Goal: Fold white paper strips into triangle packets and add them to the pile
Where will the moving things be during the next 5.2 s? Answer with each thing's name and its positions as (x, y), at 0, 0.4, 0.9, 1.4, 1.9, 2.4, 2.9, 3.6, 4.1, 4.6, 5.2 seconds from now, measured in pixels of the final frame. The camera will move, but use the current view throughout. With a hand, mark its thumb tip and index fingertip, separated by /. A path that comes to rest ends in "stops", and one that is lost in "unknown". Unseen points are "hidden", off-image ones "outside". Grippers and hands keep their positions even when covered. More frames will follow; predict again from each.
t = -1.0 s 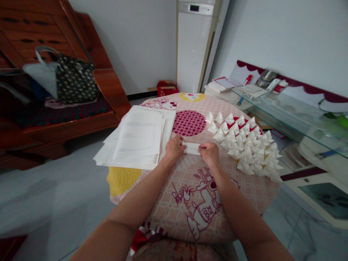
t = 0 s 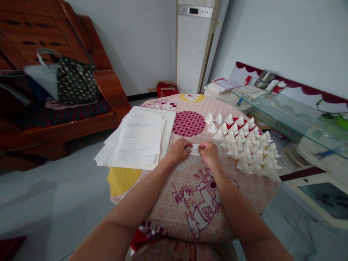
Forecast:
left hand: (187, 149)/(192, 148) (189, 153)/(192, 147) (188, 153)/(193, 147) (189, 154)/(193, 147) (179, 153)/(191, 147) (187, 151)/(193, 141) (187, 152)/(194, 145) (191, 148)/(193, 150) (184, 153)/(189, 157) (180, 154)/(188, 158) (178, 153)/(187, 153)
right hand: (200, 150)/(197, 148) (194, 153)/(193, 153) (202, 155)/(199, 156) (197, 154)/(198, 154) (198, 155)/(199, 155) (199, 152)/(199, 150) (196, 153)/(195, 152) (203, 145)/(203, 146) (204, 151)/(204, 148) (201, 154)/(197, 151) (198, 159)/(190, 161)

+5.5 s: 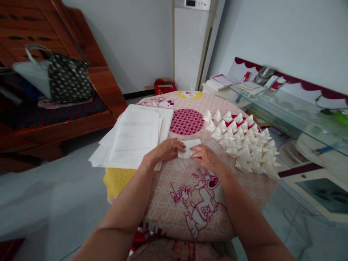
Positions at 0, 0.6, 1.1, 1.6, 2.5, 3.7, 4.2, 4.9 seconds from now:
left hand: (178, 154)/(185, 153) (183, 149)/(184, 151) (184, 148)/(184, 149) (185, 147)/(186, 147) (185, 148)/(184, 148) (179, 148)/(185, 147) stops
right hand: (195, 158)/(190, 160) (197, 156)/(193, 159) (194, 156)/(192, 156) (194, 156)/(192, 156) (194, 156)/(191, 149) (193, 155)/(189, 151) (193, 155)/(188, 151) (194, 157)/(188, 159)

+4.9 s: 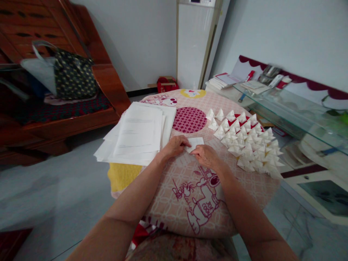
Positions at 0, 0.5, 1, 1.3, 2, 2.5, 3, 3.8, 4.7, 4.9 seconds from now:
left hand: (181, 147)/(191, 148) (181, 147)/(191, 147) (183, 147)/(191, 147) (189, 149)/(193, 149) (189, 153)/(191, 152) (184, 156)/(191, 159) (185, 157)/(191, 160) (185, 152)/(193, 152) stops
right hand: (196, 155)/(190, 157) (204, 147)/(199, 140) (202, 146)/(199, 138) (206, 152)/(201, 150) (202, 151)/(198, 153) (194, 145)/(193, 148) (200, 147)/(198, 149) (196, 145)/(195, 147) stops

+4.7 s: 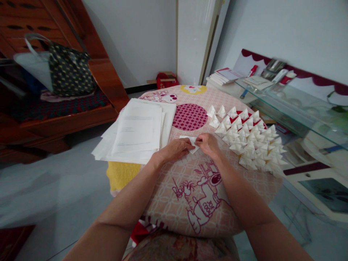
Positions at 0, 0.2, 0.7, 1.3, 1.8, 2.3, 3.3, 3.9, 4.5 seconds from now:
right hand: (196, 142)/(195, 144) (196, 142)/(195, 142) (197, 149)/(197, 146) (205, 142)/(203, 142) (200, 152)/(195, 149) (198, 158)/(191, 157) (199, 141)/(196, 139) (206, 133)/(204, 134) (203, 135)/(205, 137)

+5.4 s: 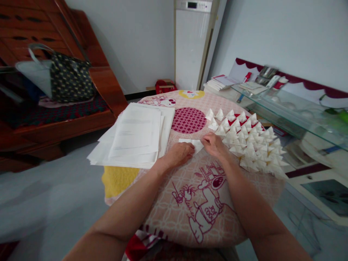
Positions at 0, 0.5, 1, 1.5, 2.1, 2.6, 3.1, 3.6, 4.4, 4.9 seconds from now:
left hand: (190, 155)/(192, 157) (189, 157)/(193, 157) (188, 158)/(194, 157) (187, 157)/(192, 158) (187, 153)/(191, 154) (188, 153)/(190, 151) (187, 154)/(187, 151) (186, 154)/(188, 150) (186, 153)/(187, 151) (186, 144)/(185, 142)
right hand: (202, 141)/(202, 146) (200, 143)/(197, 145) (197, 144)/(195, 143) (197, 145)/(193, 148) (196, 147)/(194, 151) (196, 147)/(193, 153) (209, 148)/(207, 153) (196, 143)/(195, 139) (205, 143)/(195, 137) (197, 152)/(191, 155)

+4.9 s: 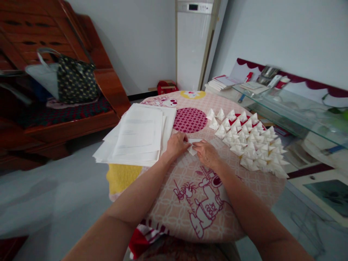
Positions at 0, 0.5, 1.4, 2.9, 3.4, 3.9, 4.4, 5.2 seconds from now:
white folded paper strip: (192, 146) (190, 145) (190, 144) (195, 150) (197, 152) (197, 150) stops
left hand: (187, 144)/(187, 142) (178, 142)/(184, 139) (180, 144)/(189, 140) (184, 151)/(189, 147) (187, 150)/(193, 149) (190, 158)/(194, 154) (189, 153)/(191, 156) (187, 148)/(186, 150)
right hand: (198, 151)/(192, 154) (197, 152)/(193, 155) (191, 156)/(191, 153) (200, 151)/(199, 151) (201, 151)/(200, 147) (199, 158)/(196, 153) (205, 156)/(203, 158) (204, 150)/(204, 152)

